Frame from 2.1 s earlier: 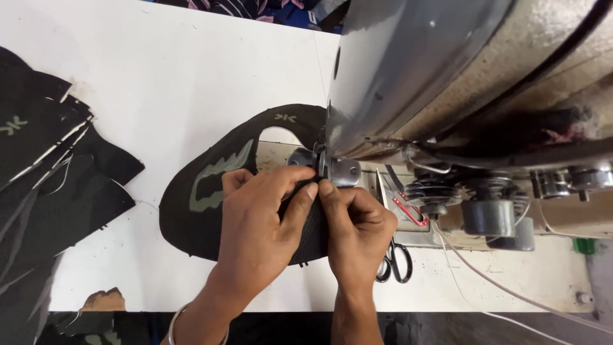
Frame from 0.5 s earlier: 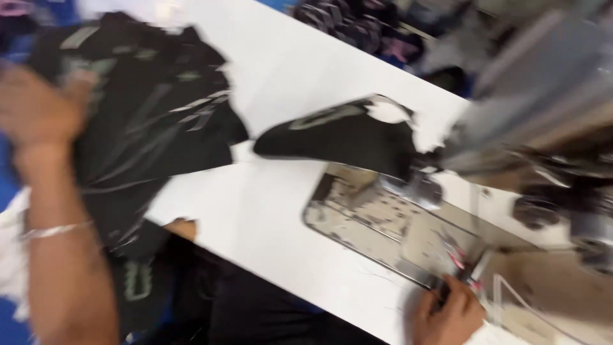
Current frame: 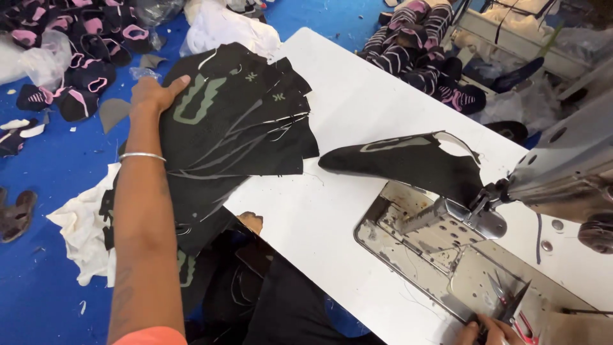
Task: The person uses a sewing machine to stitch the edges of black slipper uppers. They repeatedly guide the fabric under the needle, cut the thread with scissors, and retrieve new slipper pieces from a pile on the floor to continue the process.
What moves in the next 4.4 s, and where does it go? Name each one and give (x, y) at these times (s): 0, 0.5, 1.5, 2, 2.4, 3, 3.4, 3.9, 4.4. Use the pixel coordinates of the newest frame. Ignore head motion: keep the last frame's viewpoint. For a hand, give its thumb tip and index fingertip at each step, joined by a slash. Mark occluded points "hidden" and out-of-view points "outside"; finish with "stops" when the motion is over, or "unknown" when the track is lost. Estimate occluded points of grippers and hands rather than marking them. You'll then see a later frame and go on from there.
black slipper upper: (206, 101) (259, 245) (405, 245) (394, 223) (393, 217) (418, 189) (386, 219) (396, 220) (417, 217)
left hand: (192, 80)/(150, 78) (295, 193)/(304, 167) (476, 247)/(462, 240) (468, 242)/(467, 217) (466, 223)/(473, 208) (447, 242)/(442, 231) (458, 267)/(468, 250) (475, 248)/(476, 238) (474, 218)/(482, 217)

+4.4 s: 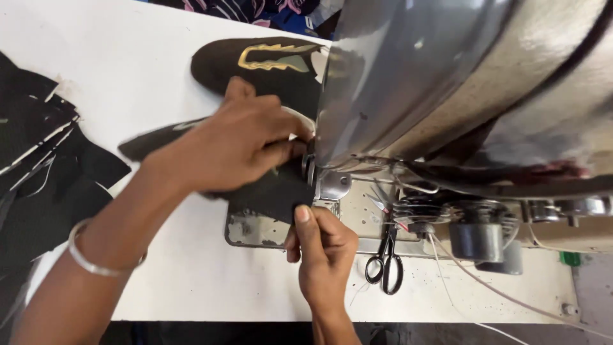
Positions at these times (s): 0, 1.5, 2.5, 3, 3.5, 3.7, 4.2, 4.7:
black slipper upper: (244, 172) (242, 40) stops
black slipper upper: hidden outside (218, 206) (209, 189) (209, 144) (210, 104) (203, 178) (213, 199)
left hand: (295, 148)/(306, 141) outside (288, 177)/(282, 169) (285, 178)/(280, 148) (302, 137)/(306, 125) (305, 112)/(326, 103) (279, 240)/(273, 215) (293, 196)/(285, 182)
right hand: (302, 211)/(289, 228) (290, 259)/(281, 261) (303, 203)/(290, 223) (286, 229)/(274, 239) (311, 193)/(297, 210) (305, 195)/(296, 212) (288, 243)/(283, 245) (312, 208)/(308, 232)

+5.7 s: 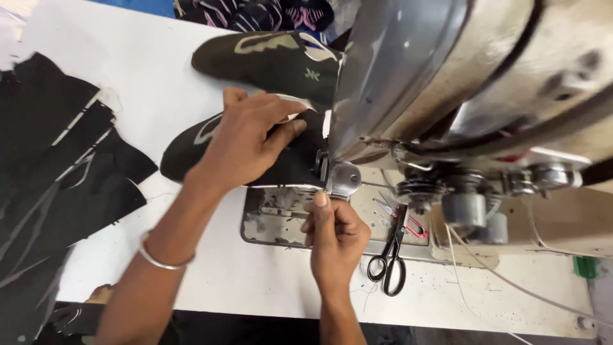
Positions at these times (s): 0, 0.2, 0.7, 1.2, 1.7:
black slipper upper: hidden outside outside (142, 312) (229, 250)
left hand: (299, 134)/(303, 115) (190, 113)/(159, 65) outside (177, 262)/(160, 227) (305, 201)/(302, 193)
right hand: (324, 200)/(308, 214) (290, 251)/(287, 261) (295, 253)/(298, 256) (312, 256)/(291, 250) (323, 217)/(305, 229)

